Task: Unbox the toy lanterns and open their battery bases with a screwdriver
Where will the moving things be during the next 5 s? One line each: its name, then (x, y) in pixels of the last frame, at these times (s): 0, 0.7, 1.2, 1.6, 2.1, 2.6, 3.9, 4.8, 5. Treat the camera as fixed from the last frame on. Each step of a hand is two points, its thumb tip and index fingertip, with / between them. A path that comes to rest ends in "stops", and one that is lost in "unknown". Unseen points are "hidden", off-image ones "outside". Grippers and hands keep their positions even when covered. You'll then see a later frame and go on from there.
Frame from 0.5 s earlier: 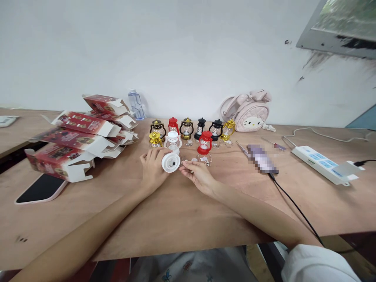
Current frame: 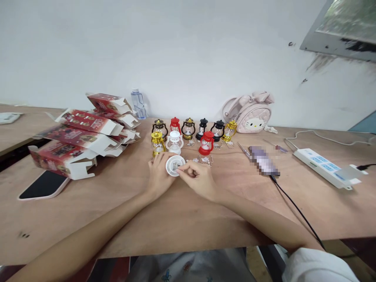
small silver button battery: hidden hidden (182, 151) (179, 165) hidden hidden hidden hidden hidden
right hand: (180, 169)/(180, 173) (200, 155)/(199, 152) (190, 155)/(188, 148) (180, 166)/(180, 163) (182, 172)/(171, 169) (193, 159)/(185, 155) (191, 162)/(187, 160) (185, 162)/(189, 168) (181, 167)/(181, 173)

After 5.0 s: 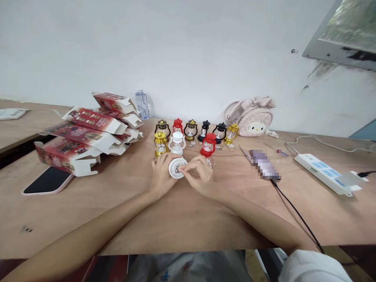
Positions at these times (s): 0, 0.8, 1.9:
right hand: (184, 168)/(184, 173) (180, 168)/(187, 160) (201, 167)/(197, 160)

